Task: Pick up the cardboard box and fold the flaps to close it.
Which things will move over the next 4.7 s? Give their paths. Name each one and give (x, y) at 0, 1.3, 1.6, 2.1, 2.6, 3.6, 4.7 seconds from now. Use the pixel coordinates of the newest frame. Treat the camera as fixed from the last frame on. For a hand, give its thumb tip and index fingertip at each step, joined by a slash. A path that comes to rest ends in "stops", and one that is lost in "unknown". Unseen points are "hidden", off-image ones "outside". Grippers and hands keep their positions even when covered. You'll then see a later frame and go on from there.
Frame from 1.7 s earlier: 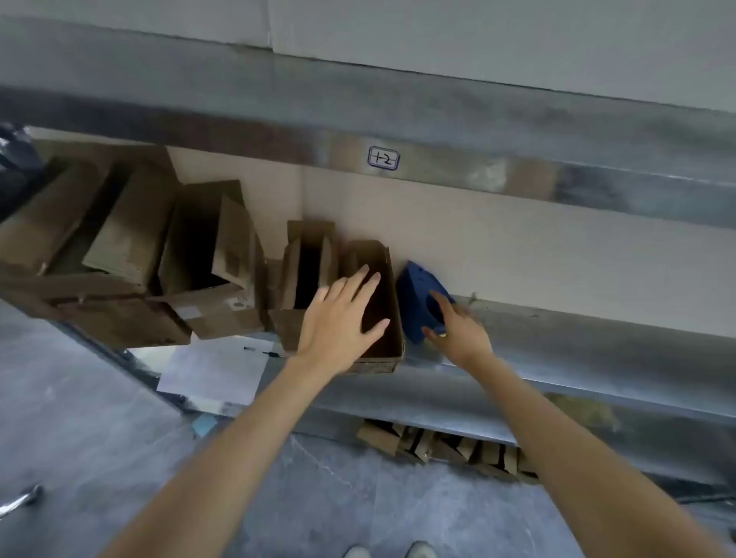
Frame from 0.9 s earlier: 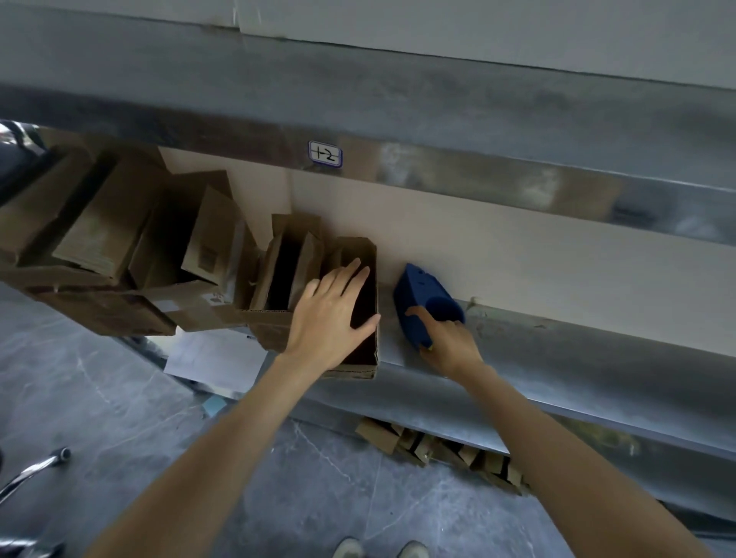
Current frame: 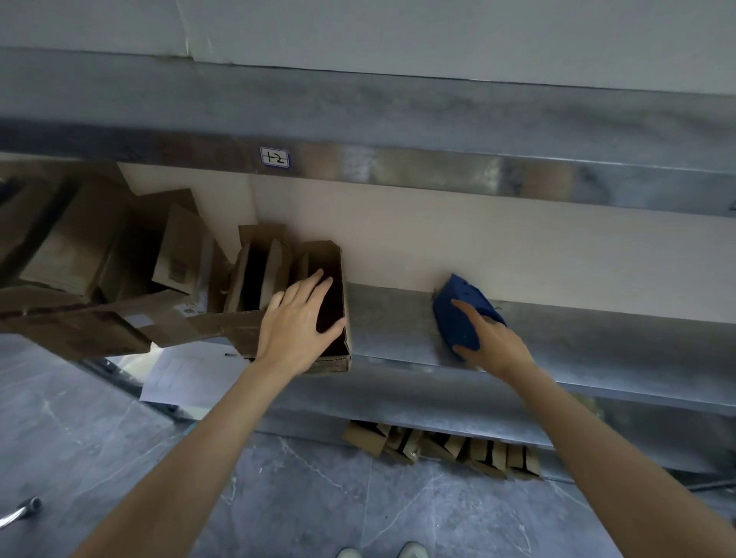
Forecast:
small brown cardboard box: (322, 308) (329, 313) (367, 318) (382, 326) (376, 320) (382, 312) (381, 312)
left hand: (343, 314)/(326, 274) (330, 347)/(315, 311) (353, 352)/(350, 315) (326, 326)/(355, 310) (339, 316)/(342, 297) (342, 310)/(320, 267) (349, 322)/(341, 294)
right hand: (455, 345)/(458, 299) (355, 338)/(351, 312) (384, 348)/(384, 324) (395, 348)/(394, 321) (388, 329)/(394, 320) (428, 296)/(428, 288) (414, 303)/(416, 292)

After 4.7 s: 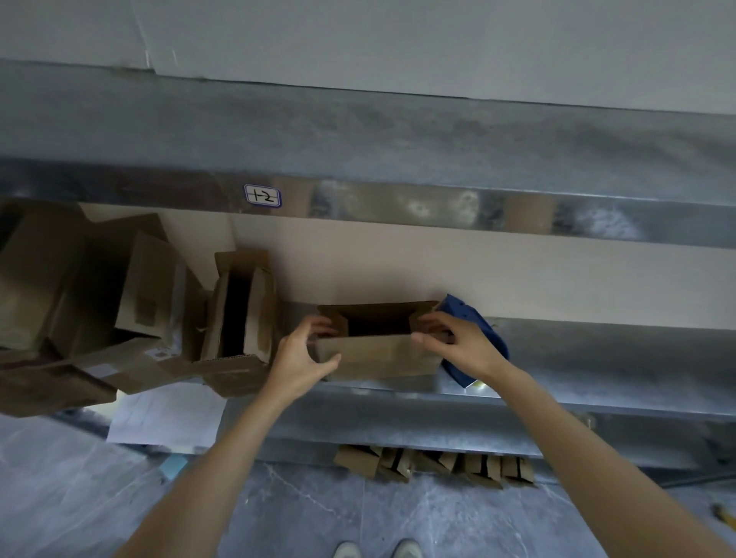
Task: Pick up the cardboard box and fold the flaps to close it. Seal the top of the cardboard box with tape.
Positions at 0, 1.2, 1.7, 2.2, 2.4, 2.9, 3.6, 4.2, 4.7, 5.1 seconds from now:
small brown cardboard box: (377, 342) (373, 342) (388, 343) (388, 342) (388, 342) (389, 343) (387, 344) (396, 361) (398, 357) (402, 356)
blue tape dispenser: (473, 339) (473, 339) (463, 338) (468, 336) (469, 335) (469, 336) (477, 332) (413, 332) (413, 325) (414, 319)
left hand: (344, 356)/(333, 324) (351, 350)/(351, 328) (356, 353)/(351, 332) (357, 352)/(352, 331) (356, 353)/(351, 332) (356, 353)/(350, 333) (354, 351)/(350, 329) (375, 358)/(362, 324) (379, 355)/(364, 319) (372, 337)/(369, 310)
right hand: (415, 333)/(414, 319) (396, 345)/(391, 321) (460, 336)/(464, 314) (454, 356)/(470, 309) (457, 354)/(467, 302) (459, 356)/(469, 303) (472, 353)/(471, 300) (411, 341)/(395, 307) (400, 332)/(396, 298) (406, 328)/(393, 289)

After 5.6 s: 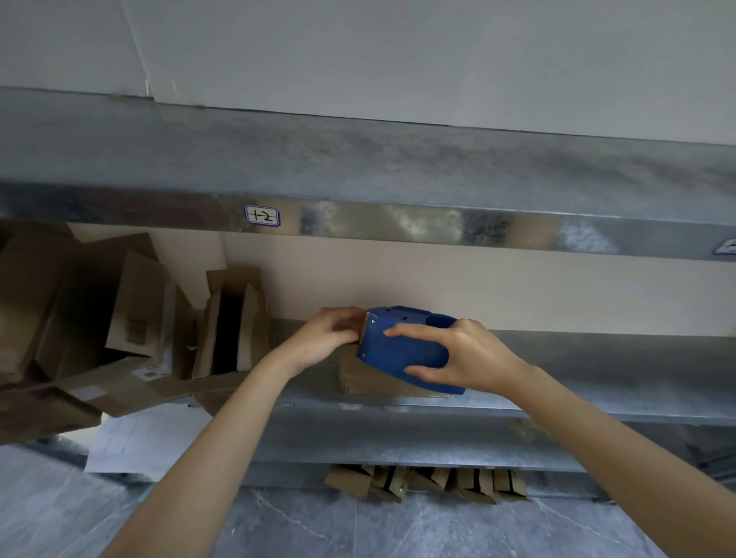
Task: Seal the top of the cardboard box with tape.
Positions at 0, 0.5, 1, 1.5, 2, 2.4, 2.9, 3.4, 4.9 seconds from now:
small brown cardboard box: (389, 374) (389, 374) (389, 374) (389, 374) (389, 374) (389, 374) (400, 362) (397, 359) (400, 353)
blue tape dispenser: (411, 347) (412, 352) (417, 348) (465, 335) (479, 341) (474, 353) (476, 359) (487, 341) (464, 345)
left hand: (357, 334)/(376, 322) (364, 327)/(378, 327) (351, 328)/(359, 327) (318, 314)/(322, 310) (339, 310)/(342, 309) (358, 339)/(348, 328) (357, 351)/(346, 345) (360, 361)/(343, 346) (328, 345)/(334, 354)
right hand: (409, 362)/(387, 325) (407, 367)/(386, 332) (412, 363)/(391, 326) (458, 347)/(439, 310) (482, 367)/(458, 316) (476, 373)/(453, 330) (477, 370)/(456, 334) (472, 348)/(455, 312) (446, 349)/(428, 323)

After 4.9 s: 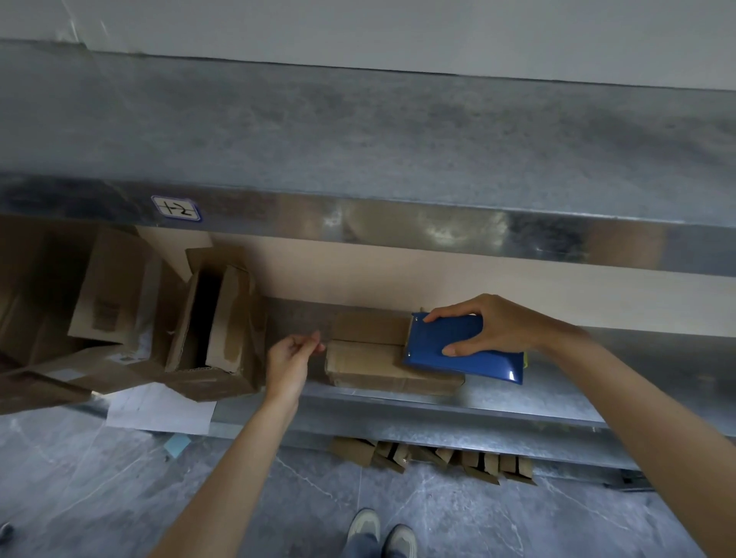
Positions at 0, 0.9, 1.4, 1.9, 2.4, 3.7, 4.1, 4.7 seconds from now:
small brown cardboard box: (389, 352) (389, 352) (393, 354) (387, 355) (370, 356) (378, 354) stops
blue tape dispenser: (463, 347) (463, 347) (461, 351) (449, 358) (432, 353) (541, 366) (529, 362) (496, 362)
left hand: (315, 334)/(321, 344) (327, 344)/(319, 348) (384, 365)/(363, 302) (376, 385)/(370, 311) (357, 387)/(355, 314) stops
right hand: (442, 351)/(424, 318) (439, 352)/(422, 319) (439, 353)/(422, 319) (430, 363)/(410, 324) (417, 358)/(395, 320) (516, 374)/(488, 335) (497, 370)/(473, 336) (467, 369)/(446, 336)

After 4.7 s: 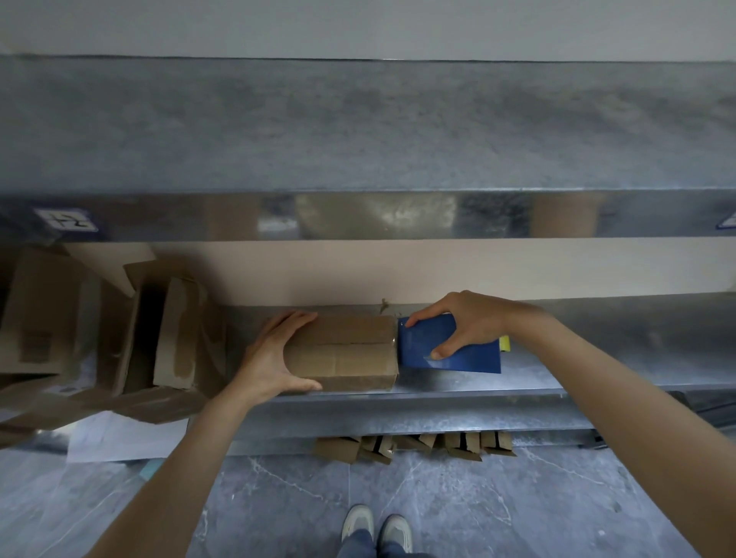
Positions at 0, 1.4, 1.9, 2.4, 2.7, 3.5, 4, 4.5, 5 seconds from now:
blue tape dispenser: (450, 344) (433, 327) stops
left hand: (321, 388)/(314, 313) (328, 384)/(313, 312) (328, 383)/(312, 315) (329, 383)/(308, 313) (329, 383)/(306, 312) (331, 378)/(301, 308) (318, 347)/(292, 308) (301, 338)/(293, 317) (297, 336)/(293, 317)
right hand: (428, 354)/(405, 324) (425, 331)/(440, 285) (427, 307)/(444, 271) (346, 330)/(352, 299) (340, 347)/(340, 302) (346, 343)/(345, 303) (343, 332)/(355, 294) (354, 333)/(360, 310) (363, 326)/(361, 312)

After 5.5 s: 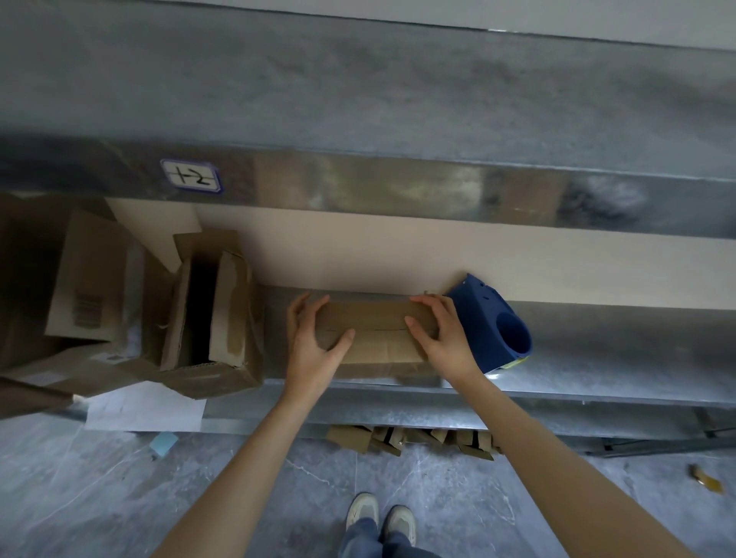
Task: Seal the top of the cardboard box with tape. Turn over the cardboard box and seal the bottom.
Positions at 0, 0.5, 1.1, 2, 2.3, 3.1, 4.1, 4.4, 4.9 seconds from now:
small brown cardboard box: (376, 337) (379, 343) (391, 349) (413, 350) stops
blue tape dispenser: (490, 324) (490, 324) (490, 324) (494, 325) (490, 324) (485, 317) (496, 392) (502, 410) (538, 421)
left hand: (349, 330)/(330, 301) (353, 336)/(335, 303) (392, 354)/(351, 327) (392, 358)/(361, 324) (390, 366)/(357, 331) (431, 381)/(399, 338) (401, 374)/(426, 362) (399, 385)/(424, 374) (388, 407)/(393, 405)
right hand: (407, 319)/(409, 302) (411, 329)/(410, 300) (406, 353)/(400, 325) (475, 349)/(468, 306) (485, 353)/(459, 308) (475, 330)/(456, 291) (488, 405)/(449, 376) (491, 423)/(453, 394) (525, 429)/(487, 406)

